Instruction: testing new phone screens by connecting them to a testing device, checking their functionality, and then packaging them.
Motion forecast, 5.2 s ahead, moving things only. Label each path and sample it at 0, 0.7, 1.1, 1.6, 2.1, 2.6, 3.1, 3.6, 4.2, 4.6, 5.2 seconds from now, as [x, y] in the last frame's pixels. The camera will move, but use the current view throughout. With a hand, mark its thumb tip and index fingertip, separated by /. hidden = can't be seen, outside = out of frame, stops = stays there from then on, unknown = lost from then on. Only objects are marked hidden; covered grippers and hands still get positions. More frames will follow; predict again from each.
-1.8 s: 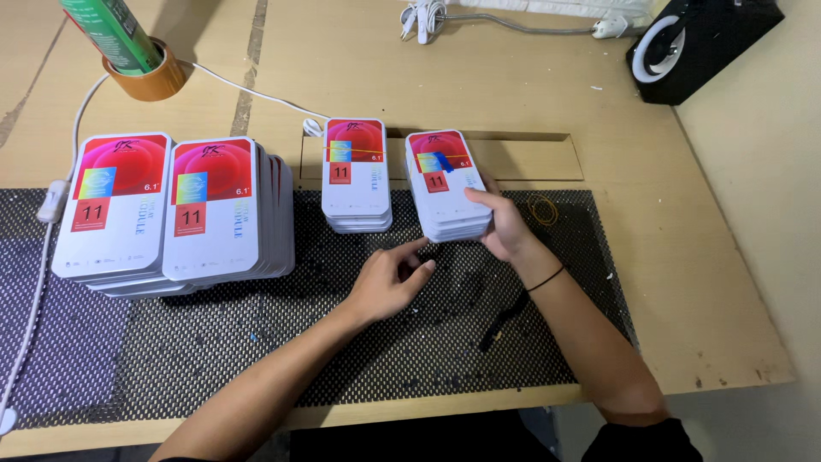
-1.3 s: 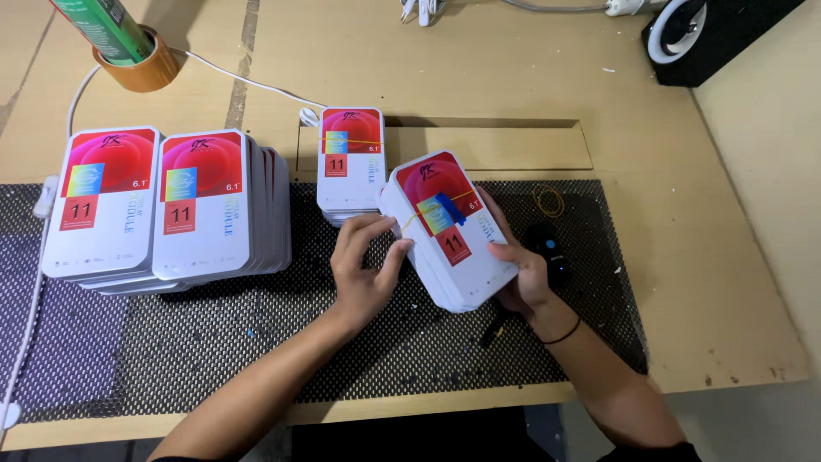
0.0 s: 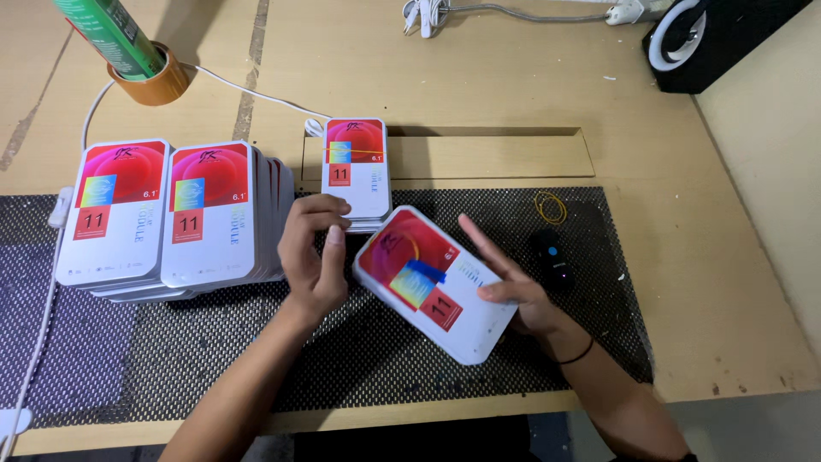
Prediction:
stack of red and white screen boxes: [434, 286] [431, 267] [421, 286] [414, 294] [412, 294] [412, 293] [421, 287] [445, 211] [443, 178] [437, 184] [447, 179]
screen box with blue tape: [437, 282] [432, 263] [422, 283] [414, 291] [412, 293] [413, 292] [422, 286] [445, 206] [443, 172] [473, 175] [447, 307]
yellow rubber band: [400, 253] [422, 214] [408, 234] [403, 245] [401, 245] [402, 246] [413, 239] [436, 165] [436, 136] [461, 140] [435, 261]
left hand: [331, 228]/[348, 227] [445, 265]/[394, 229] [426, 286]/[376, 249] [415, 294]/[375, 259] [400, 303]/[356, 261] [408, 309]/[365, 259] [418, 300]/[379, 251] [445, 218]/[404, 181] [451, 177]/[418, 148] [445, 204]/[409, 153] [424, 342]/[406, 292]
right hand: [484, 295]/[461, 209] [443, 296]/[439, 260] [434, 312]/[436, 288] [425, 318]/[432, 307] [425, 297]/[439, 296] [429, 306]/[435, 283] [434, 307]/[451, 264] [452, 224]/[470, 188] [447, 180]/[456, 166] [484, 171]/[492, 167] [469, 311]/[478, 278]

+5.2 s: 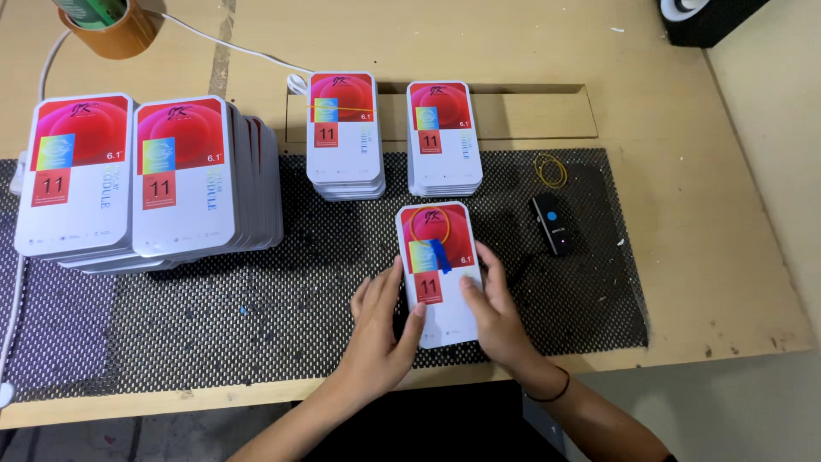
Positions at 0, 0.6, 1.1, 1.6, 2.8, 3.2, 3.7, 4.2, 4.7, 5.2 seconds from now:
screen box with blue tape: [443, 273] [424, 286] [422, 284] [418, 285] [392, 291] stops
yellow rubber band: [430, 226] [414, 244] [411, 242] hidden hidden hidden hidden hidden hidden hidden
black phone screen: hidden hidden hidden [422, 286] [422, 286] [425, 287] [427, 288] [422, 207] [417, 212] [413, 212]
clear protective film: hidden hidden hidden hidden hidden hidden [427, 288] [421, 207] [417, 212] [412, 212]
left hand: [419, 310]/[399, 258] [408, 312]/[383, 266] [469, 332]/[420, 284] [382, 330]/[367, 281] [425, 352]/[408, 235] [428, 348]/[403, 227] [411, 254]/[411, 254] [394, 173]/[397, 166] [404, 160]/[400, 134] [404, 150]/[398, 149]
right hand: [465, 278]/[474, 244] [443, 304]/[460, 255] [457, 296]/[465, 250] [457, 298]/[472, 244] [429, 264]/[431, 234] [433, 248]/[438, 229] [441, 250]/[439, 227] [419, 279]/[418, 246] [414, 270]/[414, 261] [415, 271]/[414, 261]

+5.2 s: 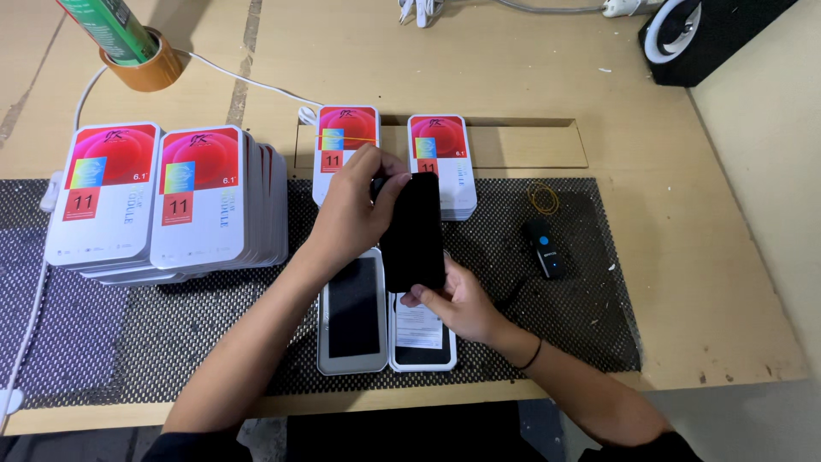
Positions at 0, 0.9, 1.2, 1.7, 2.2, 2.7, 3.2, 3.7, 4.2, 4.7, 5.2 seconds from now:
black phone screen: [410, 232] [429, 225] [435, 219] [439, 214] [442, 214] [443, 215] [436, 220] [433, 220] [425, 223] [435, 217] [435, 216]
clear protective film: [410, 232] [425, 274] [438, 314] [430, 318] [369, 275] [369, 274] [371, 283] [427, 316] [476, 290] [515, 304] [516, 308]
left hand: [404, 176]/[398, 175] [442, 310]/[428, 327] [441, 353]/[439, 351] [415, 357]/[412, 346] [337, 283]/[332, 280] [325, 275]/[323, 276] [350, 304]/[336, 303] [425, 354]/[419, 355] [532, 359]/[544, 322] [567, 364]/[573, 336] [549, 390]/[558, 351]
right hand: [412, 289]/[412, 279] [423, 285]/[421, 265] [428, 281]/[429, 270] [431, 280]/[429, 264] [429, 280]/[433, 263] [431, 288]/[437, 265] [428, 289]/[431, 275] [428, 284]/[427, 264] [432, 278]/[423, 275] [439, 278]/[433, 266] [438, 277]/[432, 250]

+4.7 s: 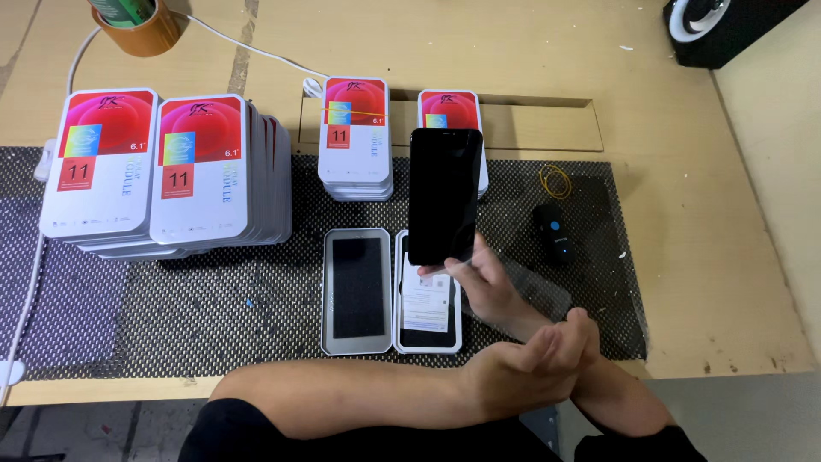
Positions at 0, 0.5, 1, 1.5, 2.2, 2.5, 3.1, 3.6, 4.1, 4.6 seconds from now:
black phone screen: [444, 198] [444, 197] [449, 194] [443, 200] [442, 198] [443, 199] [421, 218] [437, 207] [457, 192] [445, 197]
clear protective film: [526, 290] [528, 295] [478, 323] [447, 274] [442, 198] [443, 199] [421, 218] [437, 207] hidden hidden
left hand: [578, 353]/[585, 324] [559, 380]/[570, 340] [507, 376]/[491, 381] [474, 307]/[473, 315] [427, 266]/[440, 265] [415, 255]/[443, 246] [395, 218]/[421, 173] [394, 208]/[370, 145] [447, 239]/[441, 248] [440, 239]/[440, 231]
right hand: [446, 261]/[440, 248] [445, 260]/[439, 231] [441, 258]/[441, 238] [445, 258]/[441, 249] [448, 252]/[442, 233] [443, 259]/[438, 243] [430, 280]/[422, 259] [438, 270]/[433, 249] [448, 257]/[443, 240] [448, 260]/[440, 242]

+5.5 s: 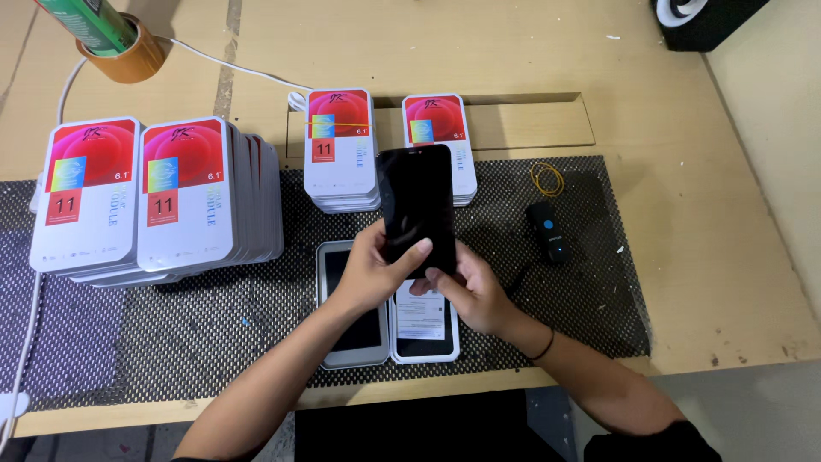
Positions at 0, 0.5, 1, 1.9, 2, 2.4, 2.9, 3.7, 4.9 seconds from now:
black phone screen: [417, 212] [416, 204] [408, 210] [396, 220] [394, 220] [401, 214] [392, 226] [404, 220] [389, 238]
left hand: [423, 245]/[413, 249] [384, 218]/[393, 259] [408, 222]/[411, 226] [404, 223]/[397, 229] [401, 219]/[397, 229] [381, 215]/[392, 236] [397, 220]/[391, 231] [377, 206]/[381, 185] [341, 188]/[349, 216]
right hand: [428, 271]/[419, 254] [440, 260]/[426, 239] [429, 266]/[415, 248] [423, 272]/[410, 243] [424, 272]/[411, 243] [430, 266]/[415, 243] [423, 277]/[409, 254] [433, 273]/[417, 256] [422, 286]/[404, 266]

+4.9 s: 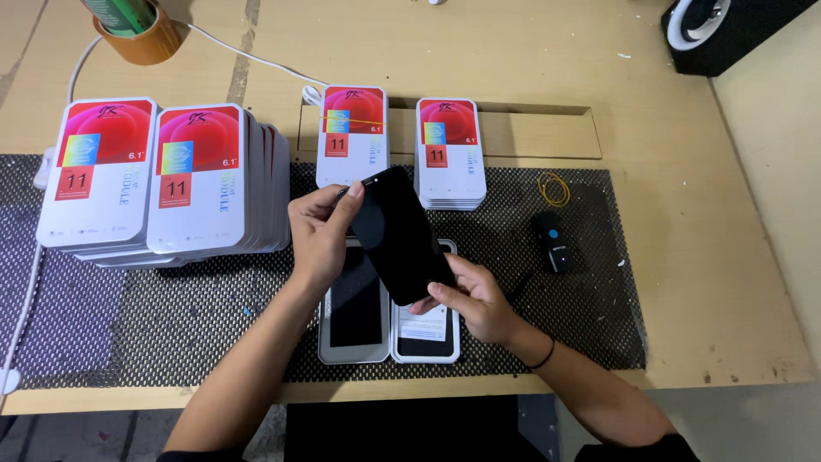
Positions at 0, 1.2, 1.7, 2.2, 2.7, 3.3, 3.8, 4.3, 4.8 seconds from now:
black phone screen: [400, 236] [429, 218] [435, 210] [439, 214] [459, 210] [478, 228] [483, 228] [483, 229] [471, 232]
left hand: [356, 184]/[362, 212] [450, 271]/[438, 198] [437, 246]/[433, 211] [432, 243]/[421, 211] [416, 239]/[408, 204] [426, 255]/[430, 222] [423, 257]/[433, 227] [421, 261]/[429, 232] [425, 262]/[422, 232]
right hand: [430, 286]/[413, 265] [435, 272]/[434, 253] [452, 259]/[462, 218] [450, 256]/[442, 240] [477, 248]/[468, 234] [460, 256]/[481, 215] [464, 256]/[485, 214] [466, 257]/[489, 212] [454, 259]/[474, 221]

